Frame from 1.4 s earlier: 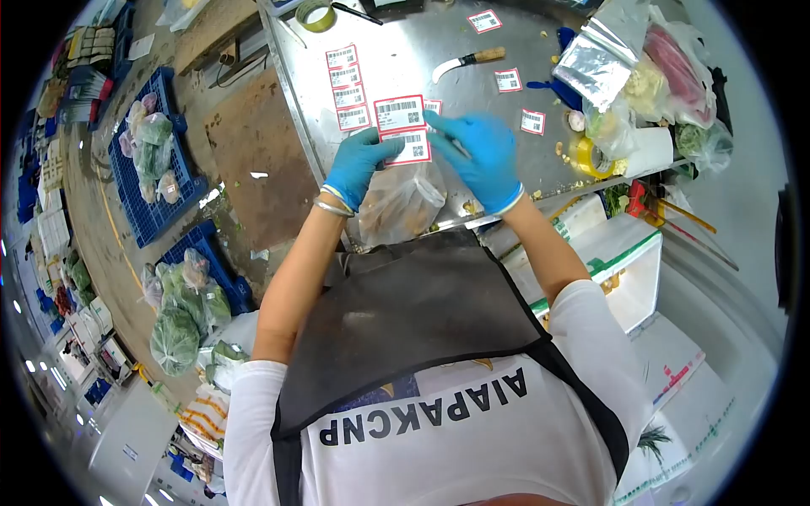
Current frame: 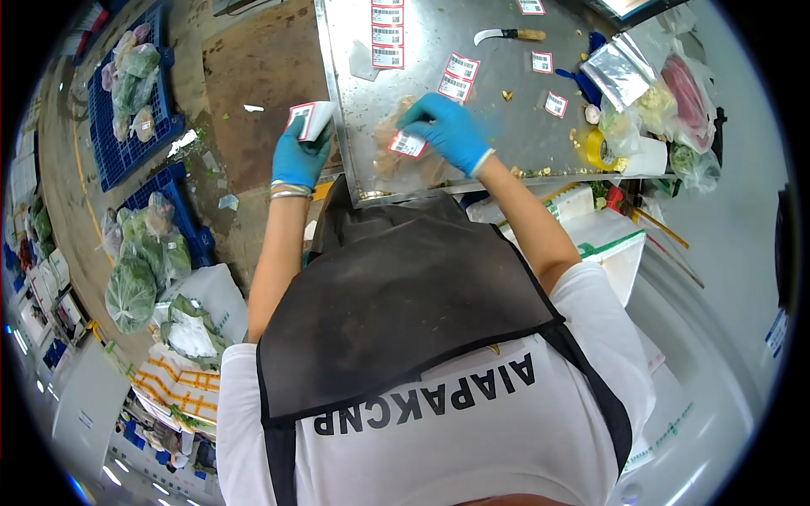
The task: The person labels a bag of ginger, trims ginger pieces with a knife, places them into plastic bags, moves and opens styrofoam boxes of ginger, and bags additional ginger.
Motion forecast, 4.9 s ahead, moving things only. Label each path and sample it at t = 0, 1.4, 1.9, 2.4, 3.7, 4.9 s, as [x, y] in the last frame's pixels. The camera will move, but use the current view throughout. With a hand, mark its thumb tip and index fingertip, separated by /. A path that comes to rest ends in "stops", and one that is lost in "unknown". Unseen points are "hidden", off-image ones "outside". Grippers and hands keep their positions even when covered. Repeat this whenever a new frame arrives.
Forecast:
clear bag of ginger: [405, 137] [389, 137] [226, 186] [113, 119] hidden hidden
red-bordered barcode label: [408, 144] [370, 184] [207, 192] hidden hidden hidden
short label strip with backing paper: [308, 121] [455, 41] stops
large translucent plastic bag: hidden hidden hidden hidden [554, 176] [484, 230]
left hand: [300, 117]/[313, 114] [393, 187]/[379, 137] [188, 191]/[192, 180] [123, 137]/[124, 139] [487, 193]/[502, 178] [488, 202]/[503, 183]
right hand: [413, 126]/[411, 120] [375, 184]/[364, 176] [240, 188]/[236, 168] [307, 230]/[312, 216] [567, 194]/[566, 191] [469, 230]/[469, 233]

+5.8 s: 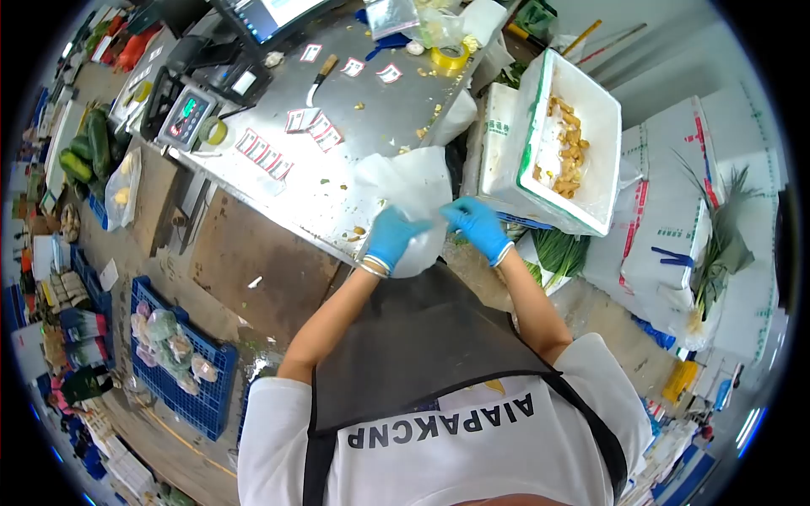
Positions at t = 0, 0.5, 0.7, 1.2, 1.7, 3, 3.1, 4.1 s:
large translucent plastic bag: [408, 200] [401, 196] [374, 178] [439, 117] [417, 109] [420, 97] [423, 94] [405, 121]
knobby ginger cluster: hidden hidden hidden [555, 160] [528, 169] [601, 124] [618, 118] [402, 105]
left hand: [429, 225]/[406, 225] [331, 265]/[295, 238] [366, 212]/[311, 179] [413, 118]/[400, 101] [410, 114]/[392, 114] [400, 90]/[389, 90] [401, 89]/[391, 88] [385, 162]/[370, 152]
right hand: [445, 213]/[448, 216] [459, 150]/[453, 160] [363, 241]/[364, 235] [586, 132]/[583, 132] [532, 176]/[535, 175] [605, 133]/[612, 123] [622, 116]/[624, 114] [445, 73]/[430, 87]

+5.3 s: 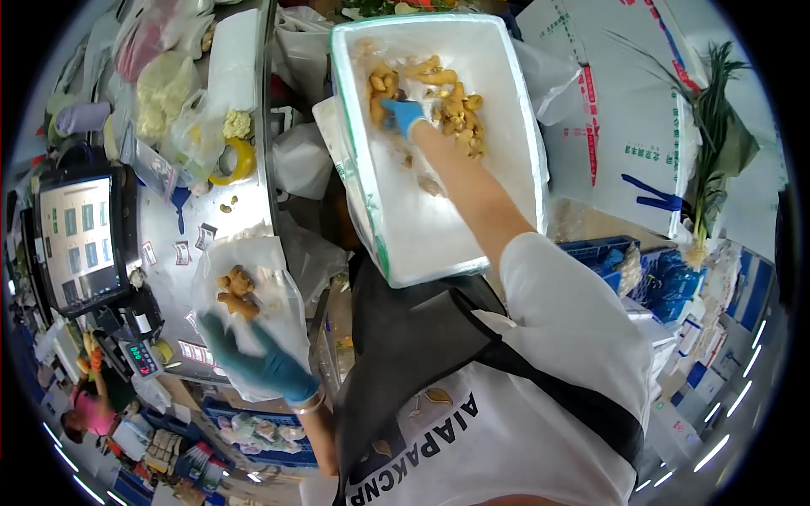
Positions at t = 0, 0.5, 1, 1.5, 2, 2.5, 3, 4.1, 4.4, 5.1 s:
large translucent plastic bag: [248, 307] [248, 307] [248, 307] [248, 307] [248, 307] [241, 303] [230, 311] stops
curved knife with wooden handle: [397, 96] [495, 133] [488, 158] [420, 223] [417, 161] [226, 303] [424, 77] [488, 88] [481, 154] [411, 214]
large branched ginger root: [382, 92] [450, 130] [422, 132] [408, 227] [430, 160] [223, 305] stops
large forked ginger root: hidden hidden hidden hidden hidden [383, 110] [405, 91] [438, 90] [434, 223] [383, 226]
finger-shaped ginger piece: hidden hidden hidden hidden hidden hidden [240, 302] [350, 172] [396, 190] [347, 214]
left hand: [243, 319]/[206, 316] [400, 219]/[387, 190] [438, 184]/[411, 155] [364, 225]/[352, 208] [286, 321]/[228, 335] [219, 382]/[221, 373] [248, 287]/[215, 285] [385, 160]/[373, 138] [422, 210]/[430, 202] [374, 224]/[395, 215]
right hand: [384, 98]/[387, 106] [467, 135]/[467, 138] [449, 165]/[454, 149] [418, 241]/[412, 220] [427, 158]/[413, 166] [230, 319]/[243, 317] [421, 82]/[429, 78] [472, 103]/[467, 97] [471, 184]/[460, 163] [406, 216]/[406, 208]

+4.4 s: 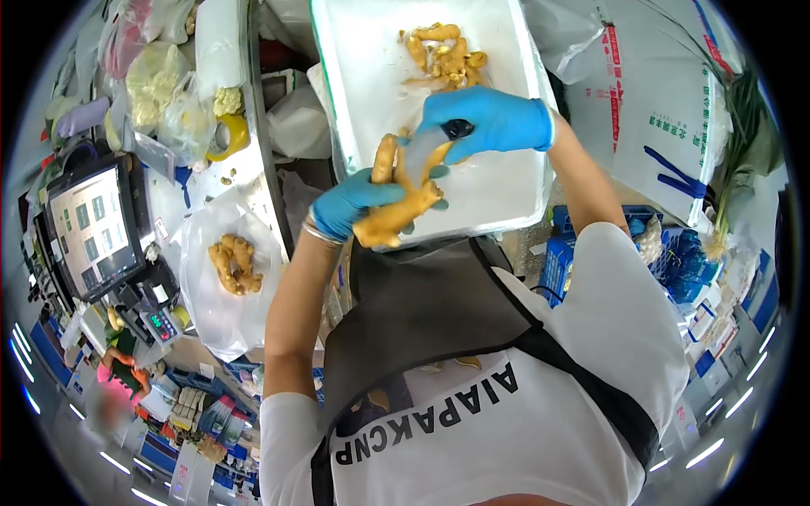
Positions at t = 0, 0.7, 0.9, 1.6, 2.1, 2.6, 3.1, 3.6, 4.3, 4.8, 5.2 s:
curved knife with wooden handle: [452, 130] [388, 186] [393, 188] [430, 119] [199, 222] [290, 162] [458, 92] [437, 22] [453, 47] [481, 25] [437, 106]
large forked ginger root: [404, 204] [356, 205] [363, 208] [323, 215] [235, 274] [242, 275] stops
finger-shaped ginger piece: [383, 158] [334, 184] [339, 189] [306, 210] [287, 240] [274, 263] stops
thick ginger piece: hidden hidden hidden hidden hidden [448, 62] [429, 131] [398, 155] [408, 161] [390, 182] [401, 184]
curved ginger piece: hidden hidden hidden hidden hidden [428, 34] [428, 34] [428, 34] [413, 48] [450, 49] [411, 138]
left hand: [394, 188]/[413, 174] [345, 204]/[371, 191] [354, 209]/[374, 194] [308, 228]/[323, 205] [217, 289]/[222, 265] [239, 312]/[229, 303] [441, 150]/[423, 95] [413, 150]/[398, 137] [408, 136]/[417, 124] [397, 152]/[404, 147] [428, 148]/[414, 117]
right hand: [447, 160]/[436, 136] [384, 191]/[385, 182] [384, 191]/[386, 181] [413, 134]/[411, 122] [209, 235]/[206, 223] [444, 68]/[466, 53] [442, 106]/[439, 115] [446, 28]/[442, 18] [434, 50]/[434, 57] [454, 27]/[457, 37] [420, 108]/[423, 134]

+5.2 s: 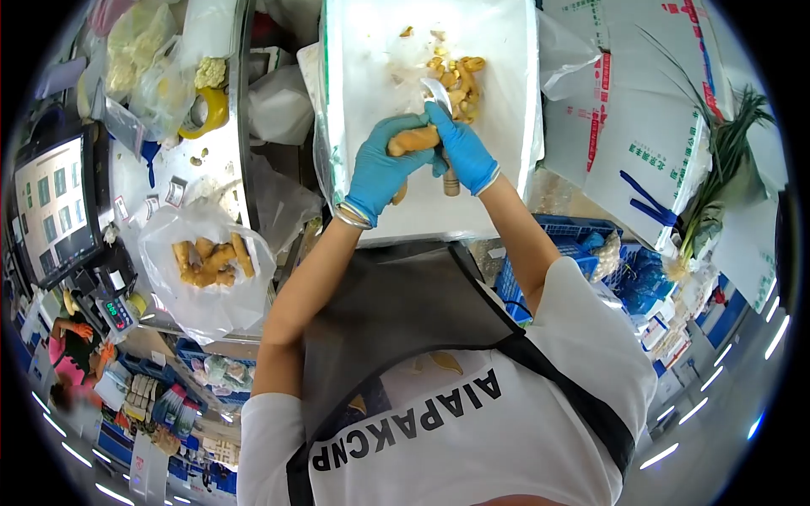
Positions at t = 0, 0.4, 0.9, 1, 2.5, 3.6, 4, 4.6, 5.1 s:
curved knife with wooden handle: [444, 111] [430, 148] [451, 115] [449, 134] [458, 75] [435, 42] [428, 33] [426, 39] [510, 63]
thick ginger piece: [397, 188] [387, 208] [390, 243] [391, 244] hidden hidden hidden hidden hidden
curved ginger piece: [413, 140] [402, 152] [416, 206] [406, 201] hidden hidden hidden hidden hidden
small ginger knob: hidden hidden hidden hidden hidden hidden [400, 57] [412, 138] [420, 173]
left hand: [432, 154]/[420, 120] [414, 169]/[404, 163] [420, 221]/[417, 198] [395, 207]/[408, 187] [178, 332]/[170, 328] [397, 107]/[389, 95] [411, 121]/[405, 97] [410, 112]/[414, 101] [427, 144]/[428, 132]
right hand: [427, 111]/[422, 138] [428, 143]/[411, 118] [451, 122]/[443, 109] [445, 132]/[436, 116] [446, 78]/[439, 67] [411, 6]/outside [411, 42]/[420, 45] [411, 44]/[417, 49] [478, 63]/[484, 62]

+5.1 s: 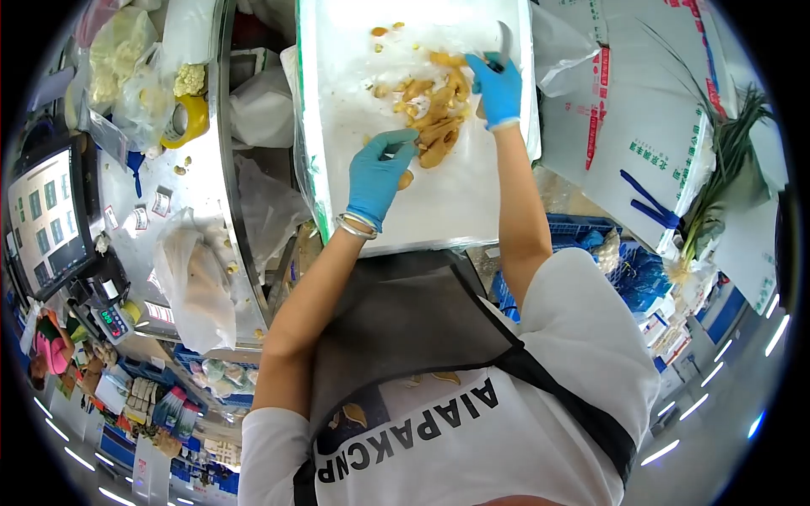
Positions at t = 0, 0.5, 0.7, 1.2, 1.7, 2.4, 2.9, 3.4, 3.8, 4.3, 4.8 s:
large translucent plastic bag: [195, 283] [195, 283] [195, 283] [195, 283] [195, 283] [199, 300] [186, 284] [188, 302] stops
curved knife with wooden handle: [501, 58] [473, 32] [433, 79] [457, 81] [452, 113] [387, 129] [333, 147] [440, 128] [527, 123] [406, 175] [445, 119]
small ginger knob: [404, 180] [366, 124] [282, 152] [367, 201] [351, 228] [204, 339] hidden hidden hidden hidden hidden
elongated ginger piece: [448, 59] [346, 83] [287, 100] [362, 176] [346, 193] [191, 336] [201, 324] stops
long lobed ginger root: [438, 142] [438, 142] [438, 142] [438, 142] [438, 142] [438, 142] [438, 142] [426, 143] [393, 190] [390, 216] [335, 194]
left hand: [410, 149]/[412, 135] [368, 93]/[369, 73] [265, 103]/[286, 70] [368, 170]/[383, 155] [346, 191]/[367, 186] [207, 341]/[198, 339] [179, 352]/[169, 339] [308, 234]/[311, 210] [400, 209]/[403, 175] [401, 223]/[393, 209] [349, 206]/[330, 177]
right hand: [466, 59]/[474, 57] [444, 34]/[431, 37] [425, 83]/[427, 89] [435, 93]/[437, 103] [430, 124]/[430, 107] [216, 359]/[199, 324] [315, 170]/[302, 158] [448, 132]/[442, 121] [472, 138]/[473, 111] [410, 162]/[395, 150] [434, 122]/[434, 108]

